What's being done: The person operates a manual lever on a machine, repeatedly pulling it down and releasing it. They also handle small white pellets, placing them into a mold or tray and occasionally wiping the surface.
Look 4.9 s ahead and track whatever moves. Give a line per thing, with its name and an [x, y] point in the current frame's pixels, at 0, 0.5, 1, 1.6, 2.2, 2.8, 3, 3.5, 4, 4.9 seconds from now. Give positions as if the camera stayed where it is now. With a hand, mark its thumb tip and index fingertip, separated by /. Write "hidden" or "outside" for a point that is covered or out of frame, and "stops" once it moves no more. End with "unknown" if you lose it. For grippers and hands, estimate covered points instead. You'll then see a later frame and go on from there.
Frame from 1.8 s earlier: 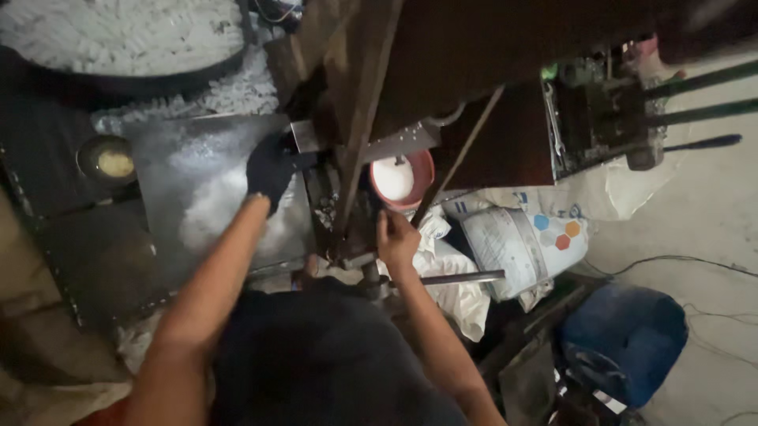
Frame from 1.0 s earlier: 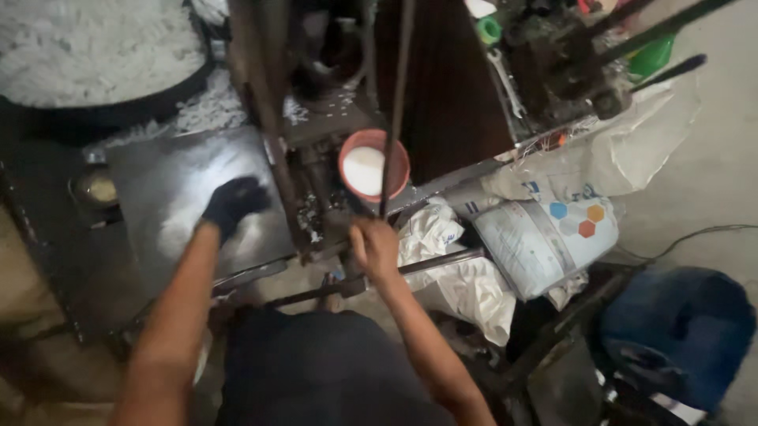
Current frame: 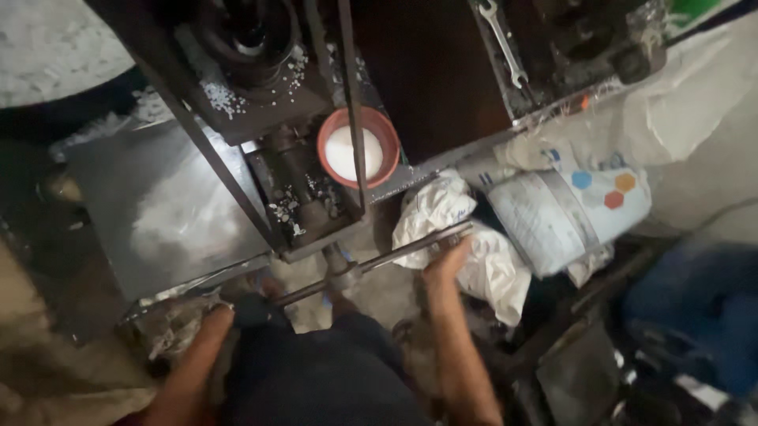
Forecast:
control lever with dark grip: [705, 14] [705, 14] [705, 14] outside outside outside [684, 1] outside [700, 57] [687, 35]
left hand: [252, 314]/[257, 294] [258, 308]/[262, 294] [267, 249]/[257, 225] [267, 204]/[275, 206] [262, 204]/[273, 201] [264, 205]/[278, 209] [265, 204]/[278, 209] [264, 209]/[274, 206] [269, 210]/[274, 206] [273, 220]/[259, 212]
right hand: [471, 236]/[459, 223] [446, 186]/[450, 207] [437, 187]/[439, 198] outside outside outside outside outside [745, 53]/[728, 83] [684, 119]/[731, 108]

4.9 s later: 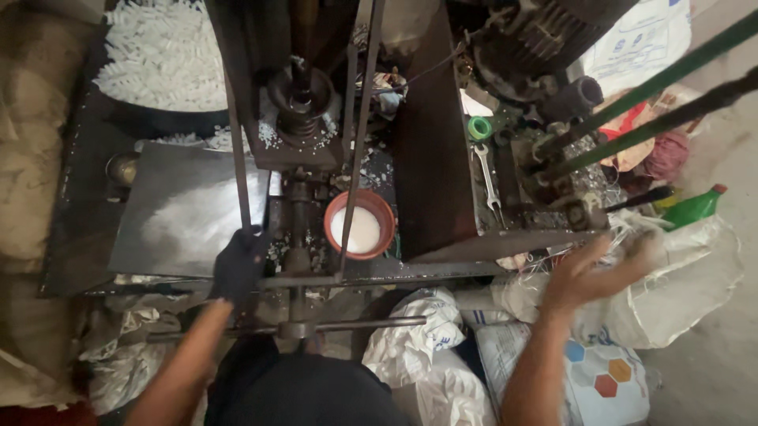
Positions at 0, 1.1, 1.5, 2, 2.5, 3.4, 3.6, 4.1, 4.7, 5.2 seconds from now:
rectangular steel mold block: [275, 183] hidden hidden hidden hidden [198, 195] [184, 204] [183, 199] [169, 197] [172, 201]
steel crossbar screw handle: [296, 329] [298, 318] [305, 333] [298, 328] [276, 299] stops
left hand: [263, 238]/[255, 232] [218, 335]/[212, 335] [226, 340]/[231, 337] [178, 254]/[190, 253] [265, 200]/[258, 184] [199, 217]/[181, 189] [188, 228]/[165, 199] [185, 227]/[164, 199] [187, 221]/[159, 201] [159, 242]/[165, 242]
right hand: [607, 242]/[643, 241] [442, 293]/[428, 305] [202, 350]/[197, 359] [166, 329]/[178, 331] [321, 183]/[321, 182] [299, 205]/[300, 202] [283, 194]/[290, 190] [282, 184]/[283, 185] [347, 192]/[347, 200] [176, 246]/[210, 204]

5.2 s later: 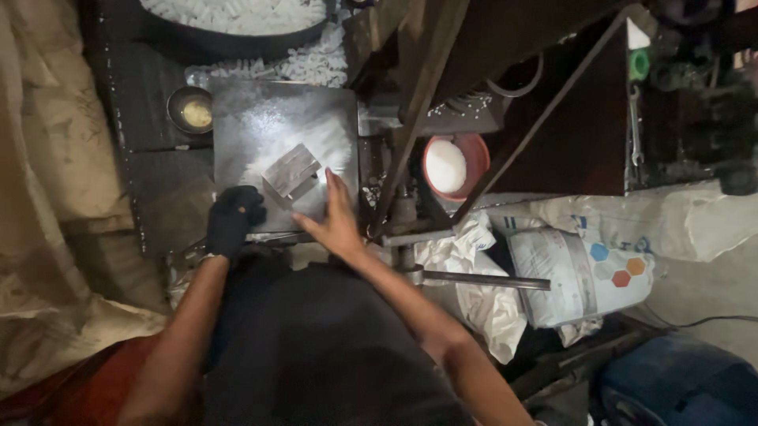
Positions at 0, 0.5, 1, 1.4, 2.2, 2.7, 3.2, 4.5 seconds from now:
rectangular steel mold block: [291, 170] [291, 170] [291, 170] [291, 170] [279, 179] [310, 184] [326, 176] [286, 168]
narrow steel mold insert: hidden [310, 193] [342, 156] hidden hidden hidden hidden hidden
left hand: [250, 197]/[253, 193] [271, 238]/[269, 209] [344, 180]/[340, 149] [366, 130]/[360, 120] [294, 208]/[279, 159] [318, 169]/[325, 151] [327, 195]/[333, 147] [272, 144]/[273, 139]
right hand: [296, 215]/[330, 166] [294, 211]/[329, 165] [394, 206]/[397, 201] [416, 196]/[420, 192] [409, 190]/[416, 210] [415, 193]/[420, 210] [415, 188]/[419, 206] [299, 179]/[295, 181]

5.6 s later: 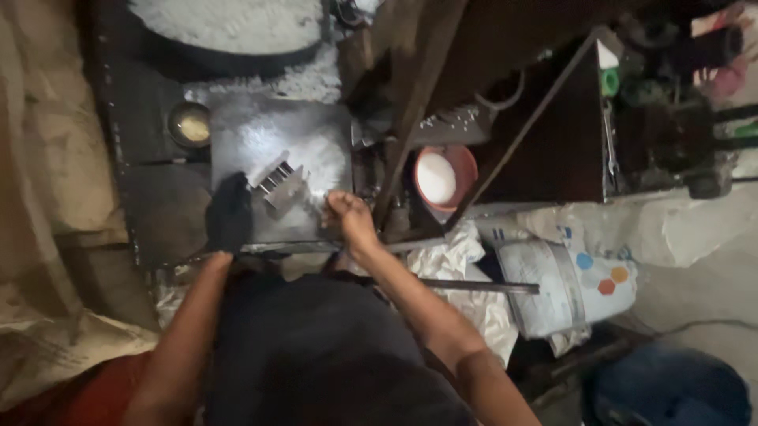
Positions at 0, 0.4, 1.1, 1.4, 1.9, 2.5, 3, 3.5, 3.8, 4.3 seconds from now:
rectangular steel mold block: [282, 189] [271, 172] [280, 176] [281, 186] [281, 186] [281, 186] [292, 179] [346, 129] [354, 121] hidden
left hand: [247, 193]/[244, 175] [289, 207]/[248, 161] [288, 208]/[272, 202] [344, 189]/[334, 165] [354, 167]/[344, 153] [251, 204]/[243, 190] [301, 201]/[275, 170] [340, 154]/[328, 118] [355, 138]/[334, 114] [363, 131]/[359, 123]
right hand: [332, 197]/[327, 202] [284, 144]/[273, 110] [312, 215]/[302, 199] [409, 211]/[411, 208] [408, 208]/[410, 203] [302, 199]/[323, 174] [321, 203]/[320, 192] [404, 199]/[407, 198] [405, 195]/[407, 196] [403, 201]/[404, 203]

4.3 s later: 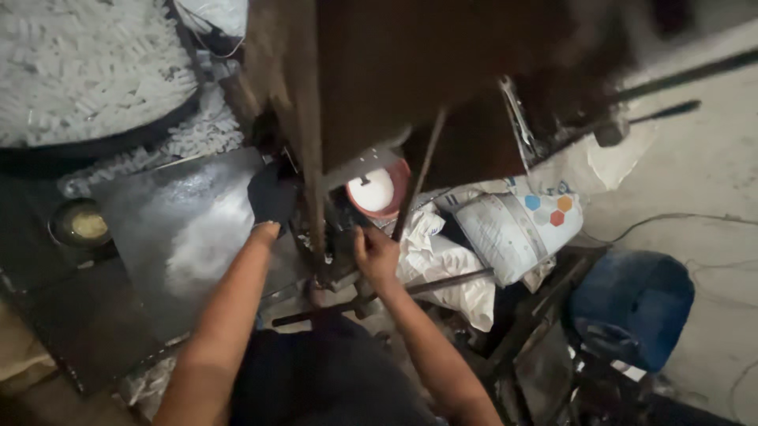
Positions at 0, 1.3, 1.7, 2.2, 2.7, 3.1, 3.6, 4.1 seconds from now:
steel crossbar screw handle: [366, 303] [373, 297] [381, 308] [371, 313] [397, 310] [401, 320] stops
control lever with dark grip: [667, 112] [667, 112] [667, 112] [667, 112] [667, 112] [667, 112] [687, 89] [687, 92]
left hand: [294, 169]/[288, 159] [317, 338]/[311, 326] [291, 318]/[285, 322] [280, 331]/[276, 317] [335, 281]/[309, 253] [348, 245]/[349, 249] [346, 253]/[349, 251] [354, 255]/[358, 255]
right hand: [358, 230]/[360, 231] [395, 266]/[394, 264] [497, 226]/[492, 227] [468, 223]/[471, 243] [469, 225]/[468, 226] outside [715, 60]/[707, 62] [724, 51]/[725, 47]

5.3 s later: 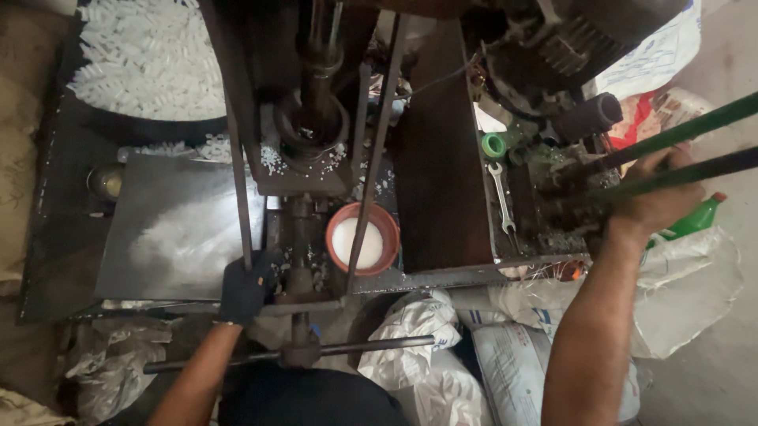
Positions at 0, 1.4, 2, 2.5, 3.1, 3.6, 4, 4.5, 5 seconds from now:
rectangular steel mold block: [272, 202] [272, 202] [272, 202] [272, 202] [272, 202] hidden hidden hidden [204, 201]
steel crossbar screw handle: [300, 354] [300, 354] [303, 343] [315, 345] [292, 345] [309, 340] stops
left hand: [269, 256]/[276, 263] [271, 286]/[261, 277] [228, 346]/[230, 320] [221, 343]/[216, 333] [159, 360]/[157, 357] [152, 313]/[163, 312] [254, 219]/[260, 207] [273, 203]/[273, 186] [200, 220]/[185, 191]
right hand: [669, 153]/[658, 160] [641, 276]/[677, 272] [439, 311]/[432, 325] [445, 306]/[440, 322] [106, 400]/[130, 394] [181, 337]/[187, 332] [319, 204]/[324, 203] [318, 199]/[315, 196] [312, 199]/[316, 195]

